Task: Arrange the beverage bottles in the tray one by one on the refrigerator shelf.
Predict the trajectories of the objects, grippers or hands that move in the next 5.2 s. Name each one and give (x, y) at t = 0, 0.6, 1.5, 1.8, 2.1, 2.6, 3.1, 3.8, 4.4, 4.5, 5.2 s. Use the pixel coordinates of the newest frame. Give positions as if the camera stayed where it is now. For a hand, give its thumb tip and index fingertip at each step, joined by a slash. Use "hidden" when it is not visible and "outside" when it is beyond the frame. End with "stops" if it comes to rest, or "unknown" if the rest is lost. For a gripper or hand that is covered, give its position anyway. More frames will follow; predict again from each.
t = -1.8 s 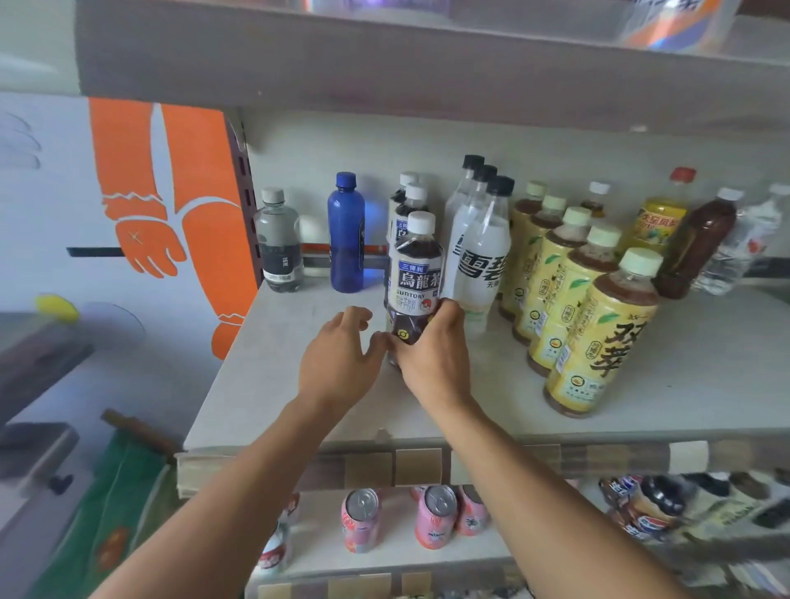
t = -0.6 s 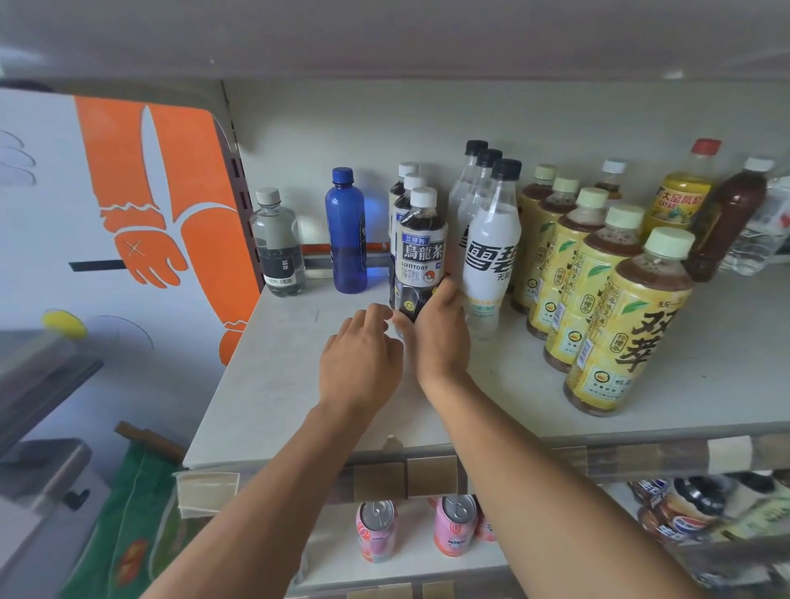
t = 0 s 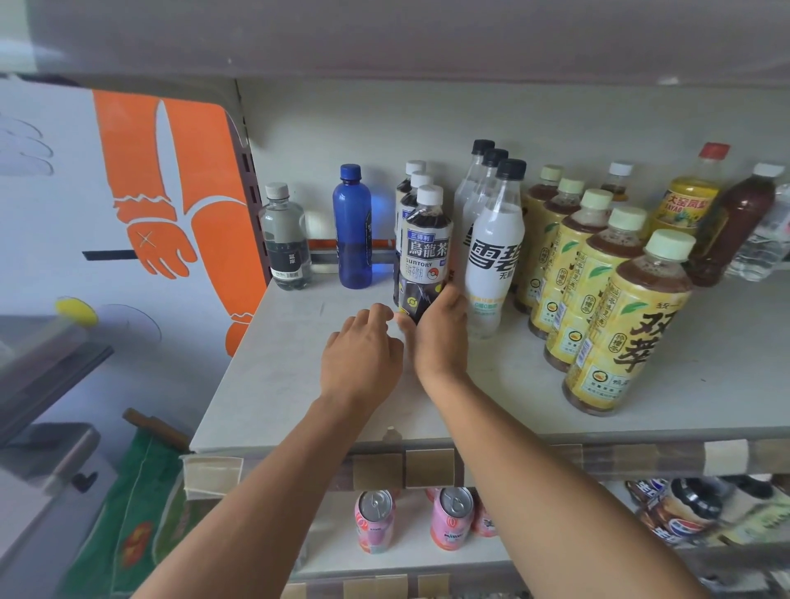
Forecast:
left hand: (385, 337)/(384, 313) (437, 334)/(430, 314) outside unknown
right hand: (399, 315)/(442, 294) (450, 337)/(475, 330) unknown

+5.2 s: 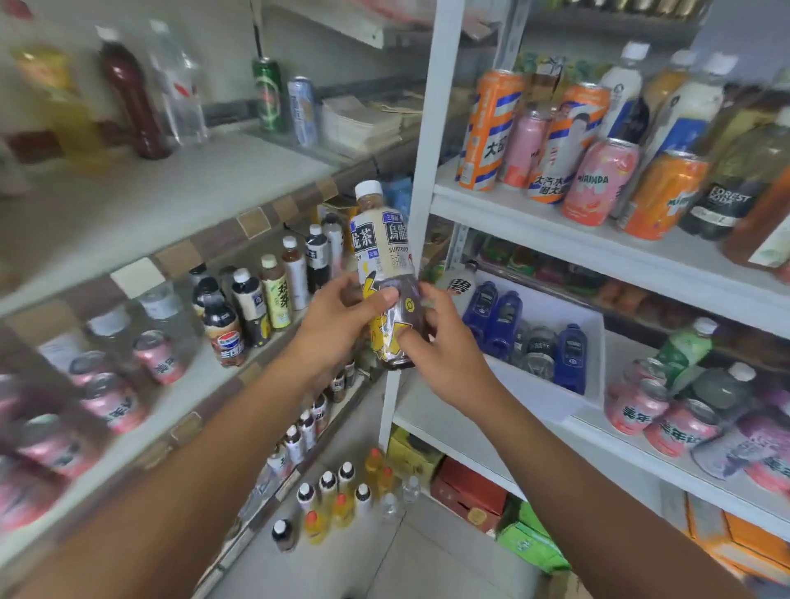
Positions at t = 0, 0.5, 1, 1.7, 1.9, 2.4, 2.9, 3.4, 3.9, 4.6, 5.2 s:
oolong tea bottle with yellow picture on label: (386, 275) (123, 334) outside outside outside outside outside outside outside outside outside
left hand: (395, 296)/(386, 285) (141, 367)/(128, 343) outside outside outside outside outside outside outside outside (66, 317)/(63, 298)
right hand: (399, 331)/(408, 285) (130, 432)/(146, 355) outside outside outside outside outside outside outside outside (83, 333)/(108, 283)

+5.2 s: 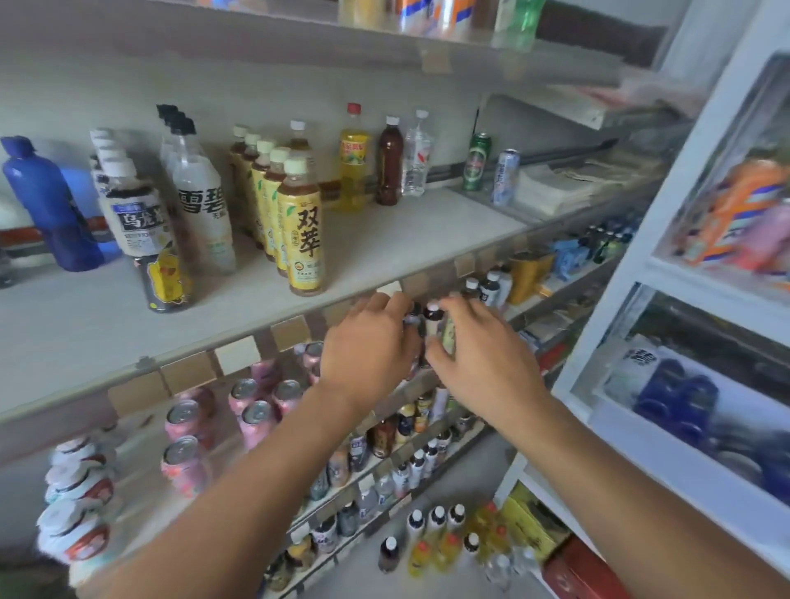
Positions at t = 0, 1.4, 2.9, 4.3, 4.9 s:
white Sprite bottle with black cap: (634, 367) (634, 367) (652, 362) (485, 321) (248, 258)
left hand: (412, 318)/(406, 304) (629, 370)/(621, 362) (616, 372)/(609, 363) (491, 371)/(467, 341) (275, 335)/(247, 280)
right hand: (428, 331)/(438, 300) (644, 369)/(660, 369) (634, 361)/(682, 340) (478, 359)/(484, 326) (247, 309)/(266, 280)

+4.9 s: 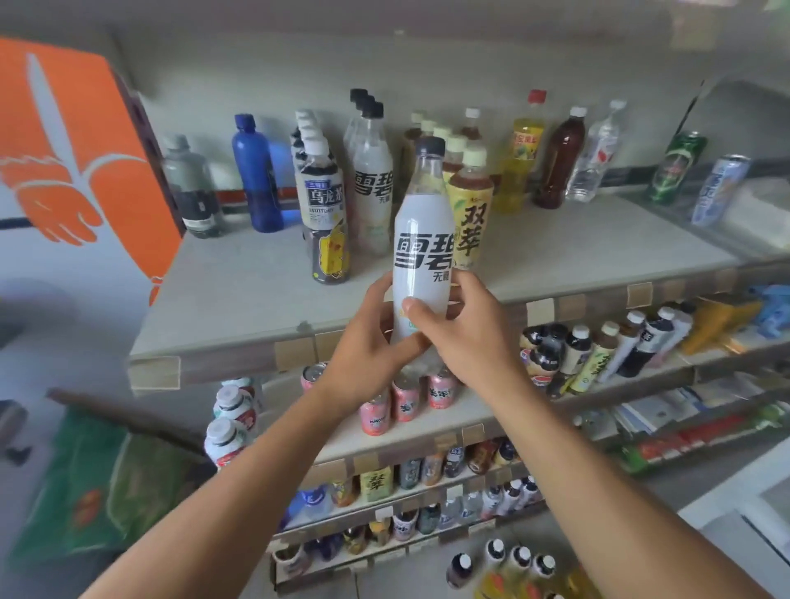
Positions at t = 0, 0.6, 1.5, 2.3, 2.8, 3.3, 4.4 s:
white Sprite bottle with black cap: (422, 253) (402, 212) (382, 199) stops
left hand: (427, 335)/(411, 273) (365, 280)/(370, 261) (356, 273)/(344, 267) (355, 277)/(339, 268) (355, 278)/(338, 271) (343, 284)/(329, 276) outside
right hand: (408, 304)/(430, 277) (380, 259)/(410, 238) (365, 238)/(396, 225) (365, 240)/(396, 226) (366, 244)/(396, 234) (376, 270)/(392, 259) outside

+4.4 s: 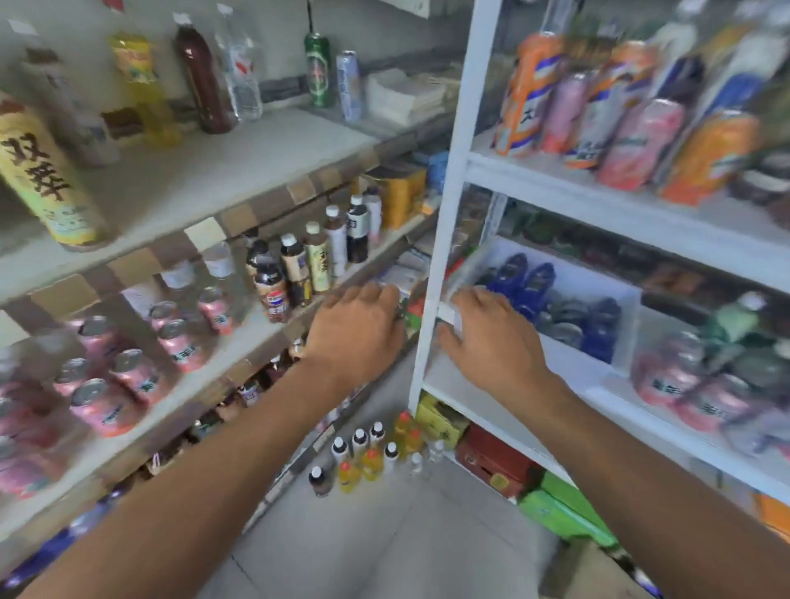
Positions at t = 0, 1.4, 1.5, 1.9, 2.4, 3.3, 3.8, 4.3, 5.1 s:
blue water bottle: (532, 294) (532, 294) (534, 290) (536, 294) (543, 282) (426, 270) (242, 260) outside outside
left hand: (402, 316)/(393, 293) (511, 284)/(507, 277) (510, 283)/(506, 277) (513, 280)/(508, 273) (507, 280)/(503, 281) (449, 294)/(442, 282) (245, 288)/(238, 267) outside outside
right hand: (442, 320)/(455, 300) (516, 293)/(541, 292) (516, 288)/(544, 294) (527, 293)/(531, 299) (536, 287)/(541, 293) (433, 330)/(453, 287) (255, 305)/(255, 257) outside outside

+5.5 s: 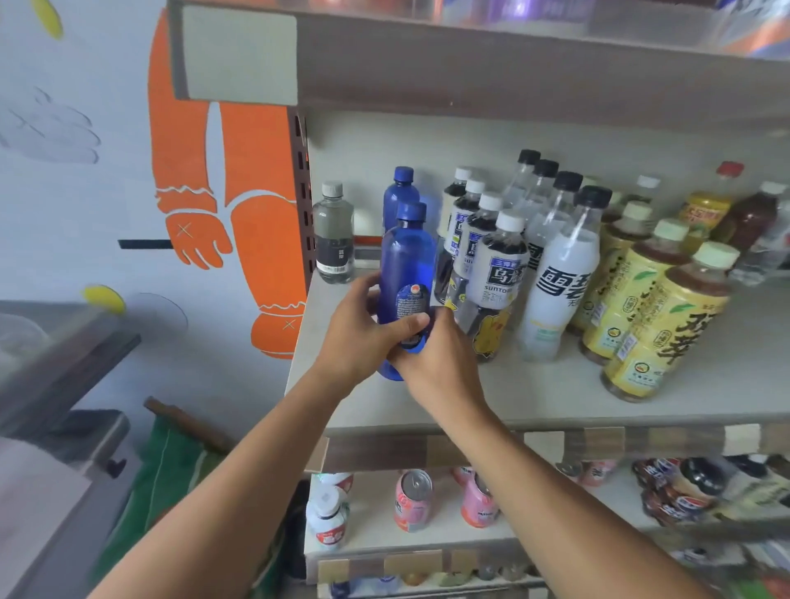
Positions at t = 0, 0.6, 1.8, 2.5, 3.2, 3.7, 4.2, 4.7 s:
blue water bottle: (405, 290) (409, 264) (408, 241) (405, 252) (405, 252) (405, 252) hidden hidden
left hand: (423, 318)/(395, 279) (371, 314)/(361, 306) (369, 315)/(361, 300) (371, 317)/(362, 304) (497, 398)/(490, 367) outside outside outside
right hand: (385, 341)/(415, 326) (379, 301)/(416, 291) (385, 273)/(414, 271) (382, 296)/(415, 286) (509, 424)/(523, 397) outside outside outside

